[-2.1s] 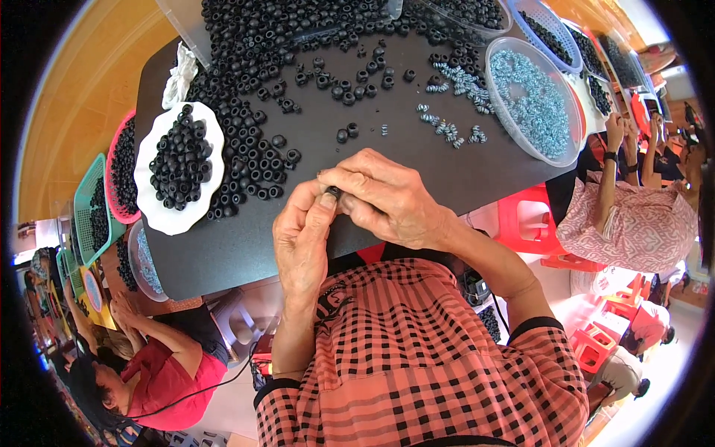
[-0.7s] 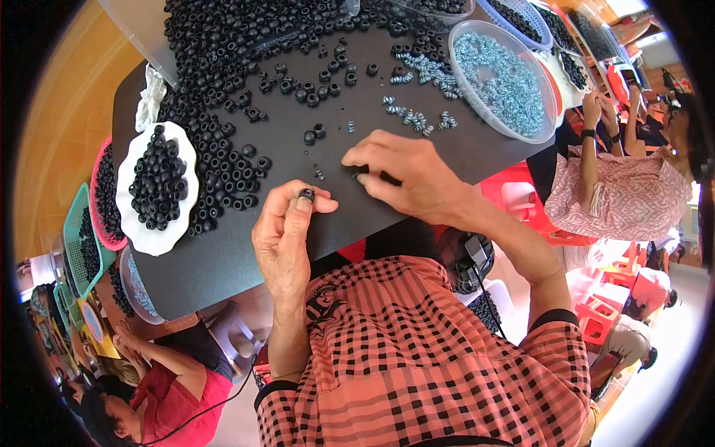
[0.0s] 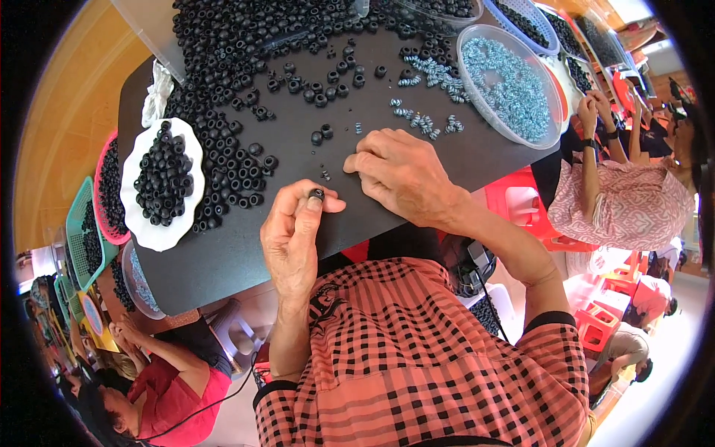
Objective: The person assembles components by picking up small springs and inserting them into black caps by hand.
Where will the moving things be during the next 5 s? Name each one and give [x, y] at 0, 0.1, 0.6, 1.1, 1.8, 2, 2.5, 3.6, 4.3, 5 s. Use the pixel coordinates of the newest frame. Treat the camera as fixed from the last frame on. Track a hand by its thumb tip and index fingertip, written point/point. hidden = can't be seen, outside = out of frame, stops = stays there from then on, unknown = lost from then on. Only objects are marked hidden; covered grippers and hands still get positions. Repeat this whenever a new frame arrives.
right hand: [370, 174]/[359, 168] [369, 172]/[357, 166] [337, 188]/[319, 181] [334, 190]/[324, 183] [335, 192]/[325, 185] [333, 192]/[321, 186] [330, 196]/[316, 177] [338, 189]/[319, 182] [330, 193]/[319, 186] [329, 190]/[320, 185]

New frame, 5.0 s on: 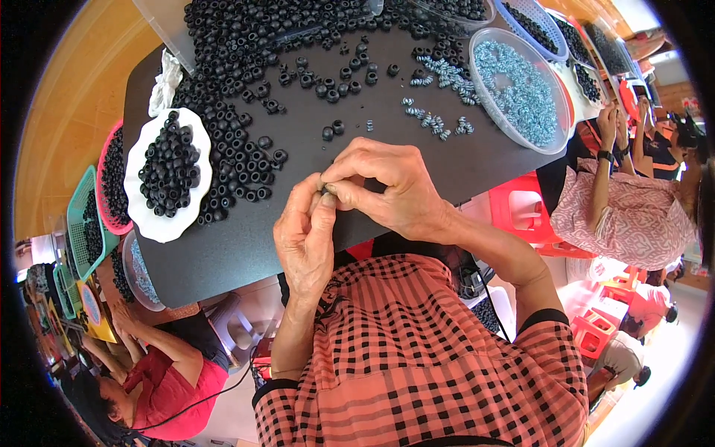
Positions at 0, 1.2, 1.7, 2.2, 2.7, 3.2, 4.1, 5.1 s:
right hand: [338, 186]/[330, 180] [332, 204]/[320, 184] [328, 205]/[318, 183] [330, 202]/[320, 184] [328, 199]/[320, 180] [330, 198]/[320, 180] [334, 195]/[320, 178] [335, 191]/[320, 176]

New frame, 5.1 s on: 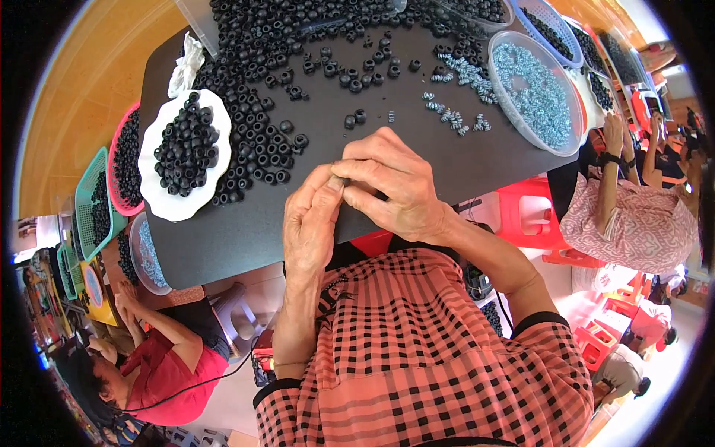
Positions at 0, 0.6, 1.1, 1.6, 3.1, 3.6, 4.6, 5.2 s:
black round cap: [344, 181] [340, 173] [342, 175] [345, 186] [351, 189] [360, 41] hidden hidden
left hand: [331, 178]/[350, 168] [325, 174]/[349, 167] [327, 174]/[347, 175] [327, 183]/[349, 184] [340, 182]/[357, 181] [324, 182]/[346, 199] [356, 188]/[372, 193] [356, 191]/[372, 196]
right hand: [352, 179]/[340, 162] [345, 182]/[336, 157] [344, 185]/[336, 161] [347, 187]/[344, 166] [350, 193]/[343, 171] [353, 63]/[355, 37] [317, 43]/[301, 37] [298, 36]/[290, 34]

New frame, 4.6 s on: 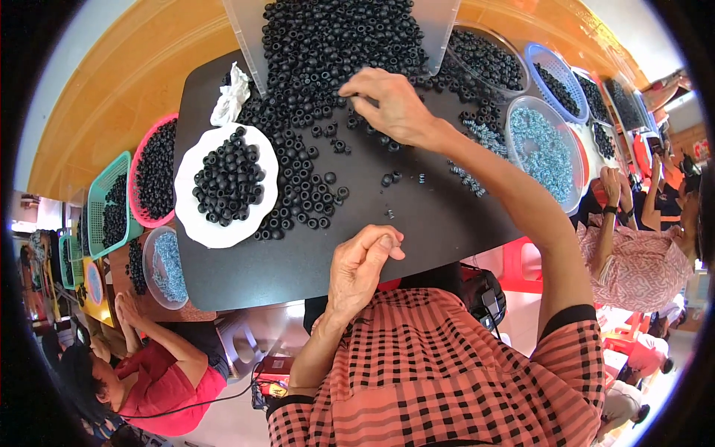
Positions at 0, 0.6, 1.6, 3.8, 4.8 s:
black round cap: hidden hidden [351, 164] hidden [377, 196]
small blue metal spring: [421, 178] [421, 178] hidden hidden [402, 197]
left hand: [387, 238]/[399, 243] [387, 241]/[399, 246] [385, 241]/[396, 245] [347, 148]/[352, 132] [377, 201]/[381, 184]
right hand: [358, 98]/[345, 90] [342, 88]/[334, 85] [372, 145]/[365, 138] [414, 188]/[415, 181] [412, 201]/[409, 192]

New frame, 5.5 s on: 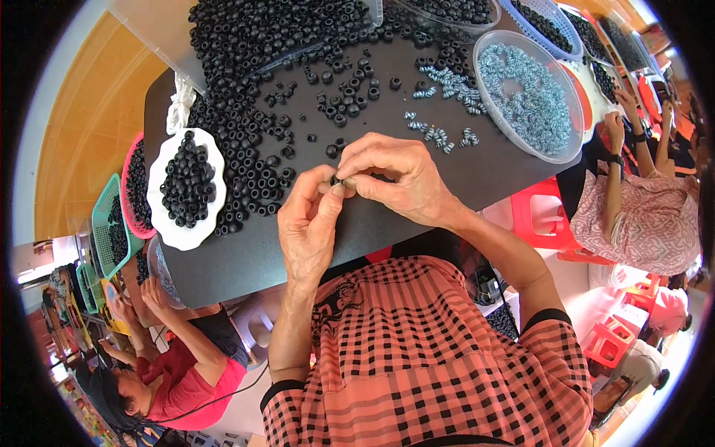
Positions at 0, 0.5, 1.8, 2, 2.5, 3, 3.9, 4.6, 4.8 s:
black round cap: [336, 181] [341, 181] [341, 191] [344, 194] [327, 193] [322, 198] [314, 198] [319, 197] [322, 193]
small black plastic insert: [312, 137] [312, 137] [312, 137] [312, 137] [312, 137] hidden hidden hidden [323, 189]
left hand: [338, 187]/[338, 169] [341, 191]/[339, 171] [324, 191]/[344, 188] [329, 186]/[353, 185] [320, 196]/[339, 186] [312, 204]/[330, 190] [311, 199]/[325, 183] [311, 200]/[325, 188] [312, 202]/[325, 189]
right hand: [355, 179]/[345, 172] [356, 172]/[344, 168] [351, 201]/[335, 184] [352, 203]/[339, 187] [347, 183]/[336, 170] [320, 137]/[316, 133] [324, 196]/[307, 193] [330, 191]/[311, 188] [330, 187]/[315, 184]

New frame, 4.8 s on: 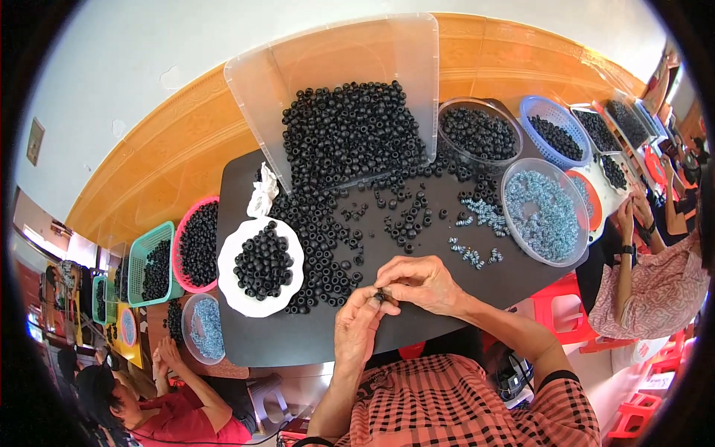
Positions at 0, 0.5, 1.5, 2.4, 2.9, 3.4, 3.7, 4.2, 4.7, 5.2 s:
right hand: [389, 291]/[378, 287] [391, 292]/[384, 291] [392, 289]/[385, 287] [391, 293]/[380, 282] [392, 292]/[381, 274] [392, 289]/[381, 271] [388, 294]/[382, 277] [390, 293]/[384, 277] [480, 141]/[485, 131] [389, 197]/[383, 189]

